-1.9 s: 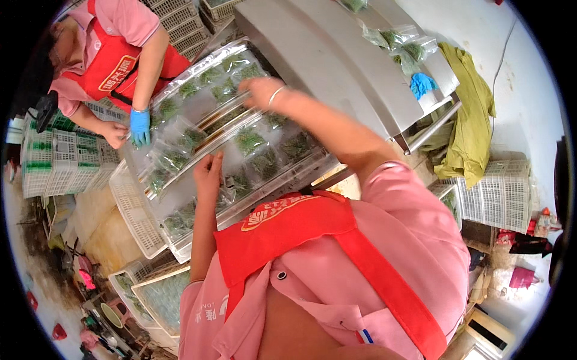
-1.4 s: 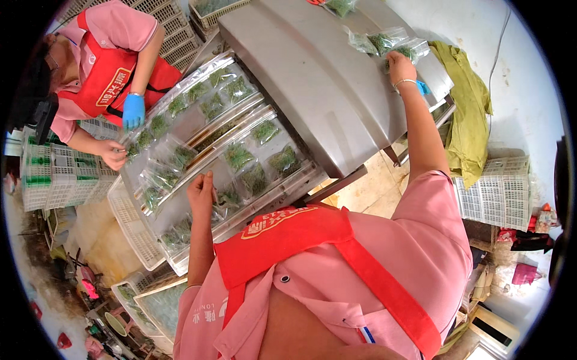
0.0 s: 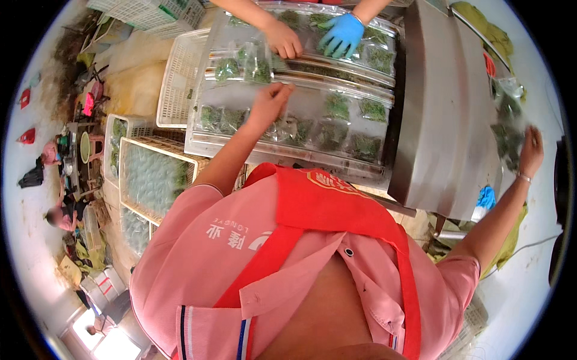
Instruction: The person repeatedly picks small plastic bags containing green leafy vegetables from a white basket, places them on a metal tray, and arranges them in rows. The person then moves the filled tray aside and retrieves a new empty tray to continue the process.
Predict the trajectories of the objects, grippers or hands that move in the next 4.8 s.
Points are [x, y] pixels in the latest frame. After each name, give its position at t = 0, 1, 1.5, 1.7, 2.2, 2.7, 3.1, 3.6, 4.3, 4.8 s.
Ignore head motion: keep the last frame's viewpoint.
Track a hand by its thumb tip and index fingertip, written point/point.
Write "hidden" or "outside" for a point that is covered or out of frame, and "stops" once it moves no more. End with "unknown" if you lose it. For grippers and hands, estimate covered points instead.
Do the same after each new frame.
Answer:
bunch of clear bags of greens: [509, 135] [370, 77] [364, 73] stops
clear bag of greens: hidden [338, 78] [336, 92] [315, 97] [299, 112] [304, 96] stops
clear bag of greens: [259, 68] [259, 68] [259, 68] [259, 68] [259, 68] [257, 80] [253, 84] [268, 95] stops
clear bag of greens: [227, 68] [227, 68] [227, 68] [227, 68] [227, 68] [227, 68] hidden hidden [223, 77] [216, 76]
left hand: [291, 86]/[283, 102] [313, 88]/[307, 93] [328, 86]/[329, 80] [304, 81]/[305, 79] [279, 100]/[278, 88] [256, 93]/[250, 87] [243, 76]/[237, 69] [255, 79]/[252, 76] [215, 67]/[210, 64] [222, 69]/[222, 70]
right hand: [528, 129]/[531, 126] [374, 83]/[376, 79] [353, 89]/[353, 87] [338, 92]/[336, 93] [316, 97]/[320, 96] [324, 79]/[326, 73] [267, 74]/[268, 73] [287, 84]/[293, 79] [292, 74]/[296, 70] [367, 68]/[372, 70]

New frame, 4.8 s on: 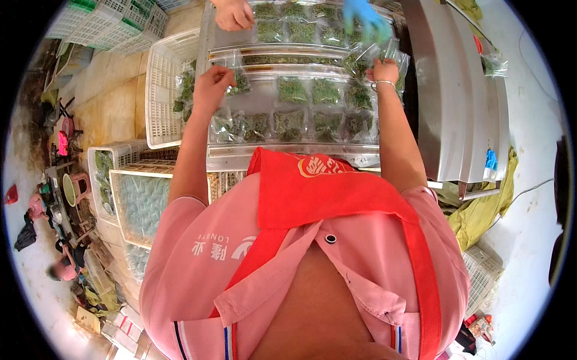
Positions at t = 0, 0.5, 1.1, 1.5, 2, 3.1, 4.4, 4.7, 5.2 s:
clear bag of greens: [237, 79] [236, 112] [220, 126] [220, 126] [214, 120] [217, 99] [231, 97] stops
clear bag of greens: [358, 63] [329, 55] [271, 78] [253, 98] [260, 92] [250, 89] [260, 91] stops
left hand: [233, 71]/[231, 73] [245, 77]/[241, 77] [260, 73]/[259, 69] [231, 92]/[225, 88] [241, 87]/[230, 91] [230, 74]/[228, 75] [224, 103]/[230, 84] [223, 103]/[229, 81] [240, 89]/[229, 73]
right hand: [376, 58]/[379, 59] [348, 53]/[347, 54] [293, 75]/[294, 77] [268, 86]/[271, 82] [277, 74]/[280, 73] [261, 72]/[264, 74] [277, 64]/[276, 60] [276, 74]/[273, 69] [398, 144]/[397, 137]

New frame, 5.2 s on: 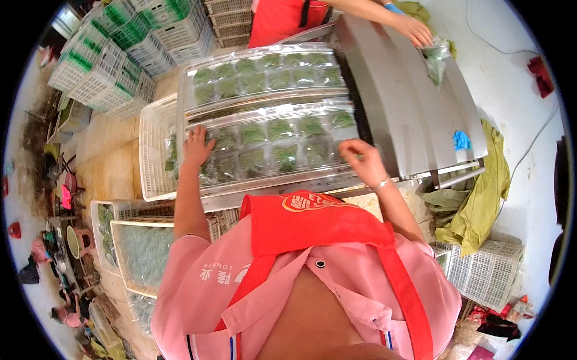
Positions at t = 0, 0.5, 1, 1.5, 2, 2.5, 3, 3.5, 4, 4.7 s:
steel vacuum sealer lid: [410, 99] [420, 104] [417, 109] [289, 125] [304, 113] [284, 105] stops
sealed packet of greens: hidden hidden hidden [392, 120] [392, 120] [397, 118] [422, 119] [455, 125] [455, 125] hidden
sealed packet of greens: hidden hidden hidden [404, 118] [404, 118] [404, 118] [433, 118] [462, 123] [462, 123] hidden
sealed packet of greens: hidden hidden hidden [418, 118] [418, 118] [418, 118] [438, 117] [459, 119] [459, 119] hidden
sealed packet of greens: hidden hidden hidden [396, 145] [396, 145] [396, 145] [396, 145] [394, 142] [430, 134] hidden
sealed packet of greens: hidden hidden hidden [414, 144] [414, 144] [414, 144] [414, 144] [414, 144] [436, 140] hidden
sealed packet of greens: hidden hidden hidden [427, 141] [427, 141] [427, 141] [427, 141] [427, 141] [440, 143] hidden
left hand: [212, 140]/[202, 128] [390, 178]/[401, 175] [471, 187]/[477, 180] [307, 214]/[307, 207] [387, 202]/[389, 184] [394, 127]/[380, 117] [417, 131]/[404, 117] [393, 153]/[373, 134] [422, 146]/[418, 119] [443, 135]/[440, 122]
right hand: [345, 152]/[344, 147] [465, 179]/[470, 168] [475, 176]/[480, 165] [380, 190]/[380, 162] [392, 161]/[383, 155] [438, 106]/[430, 107] [449, 137]/[454, 126] [446, 152]/[452, 134] [443, 146]/[447, 126] [449, 137]/[450, 127]

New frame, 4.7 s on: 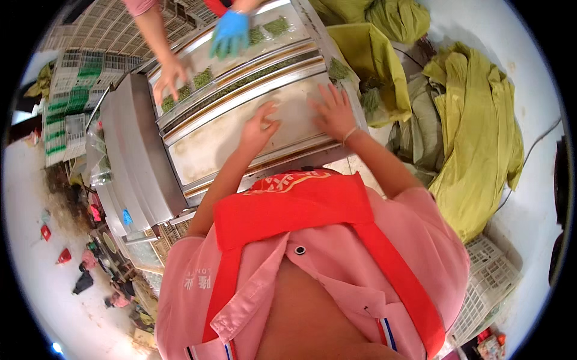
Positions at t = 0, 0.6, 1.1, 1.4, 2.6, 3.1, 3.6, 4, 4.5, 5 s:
clear bag of greens: hidden hidden hidden hidden [96, 151] [191, 178] [189, 180] [195, 158] [192, 175] [178, 180]
left hand: [278, 125]/[272, 103] [249, 165]/[243, 150] [206, 163]/[205, 157] [166, 175]/[167, 171] [106, 153]/[107, 149] [193, 182]/[198, 179] [190, 177]/[194, 177] [194, 162]/[191, 160] [192, 179]/[190, 174] [198, 196]/[196, 191]
right hand: [322, 112]/[316, 93] [319, 53]/[321, 47] [336, 81]/[344, 70] [334, 84]/[347, 72] [220, 157]/[223, 152] [216, 155]/[218, 165] [208, 169]/[212, 169] [217, 157]/[221, 152] [217, 167]/[222, 163] [224, 163]/[227, 161]

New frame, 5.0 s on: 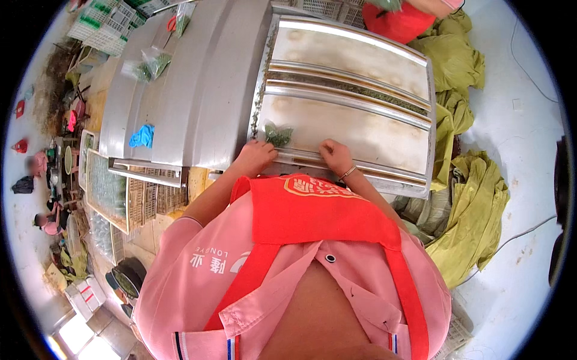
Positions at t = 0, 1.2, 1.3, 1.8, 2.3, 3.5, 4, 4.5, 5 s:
clear bag of greens: hidden [370, 118] [367, 121] [342, 150] [326, 126] hidden [305, 136] stops
clear bag of greens: hidden hidden hidden hidden hidden hidden hidden [388, 118] [386, 144]
left hand: [270, 164]/[272, 157] [307, 148]/[304, 145] [313, 143]/[310, 143] [332, 142]/[328, 146] [306, 133]/[303, 129] [328, 131]/[327, 135] [332, 138]/[329, 135] [326, 152]/[321, 147] [366, 135]/[364, 144]
right hand: [321, 148]/[322, 148] [373, 128]/[367, 127] [368, 132]/[366, 133] [350, 160]/[347, 163] [337, 139]/[342, 140] [354, 142]/[353, 143] [363, 142]/[365, 141] [390, 127]/[380, 132] [388, 156]/[384, 159]

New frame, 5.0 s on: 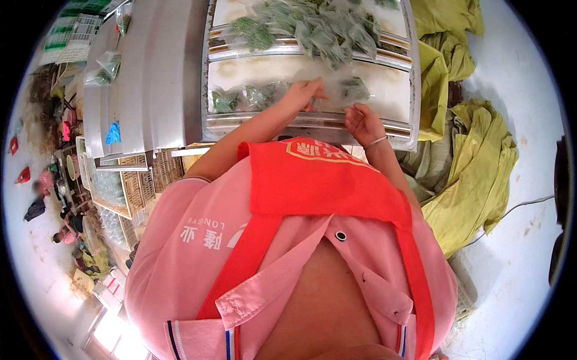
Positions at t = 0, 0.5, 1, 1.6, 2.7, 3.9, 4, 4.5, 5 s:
clear bag of greens: [353, 90] [352, 93] [342, 92] hidden hidden hidden hidden [340, 96] [340, 96]
clear bag of greens: hidden hidden hidden [335, 55] [398, 99] [409, 119] stops
clear bag of greens: hidden hidden hidden hidden hidden [380, 90] [390, 90] [389, 98] [391, 103]
left hand: [323, 82]/[324, 93] [333, 96]/[332, 97] [322, 104]/[318, 99] [319, 95]/[312, 98] [360, 97]/[356, 92] [365, 81]/[364, 87] [374, 91]/[372, 93] [376, 111]/[372, 107] [379, 134]/[382, 121]
right hand: [358, 104]/[354, 107] [363, 109]/[363, 113] [356, 106]/[357, 105] [326, 59]/[318, 64] [385, 104]/[388, 102] [393, 90]/[391, 94] [400, 100]/[399, 104] [398, 116]/[401, 119] [397, 121]/[398, 117]

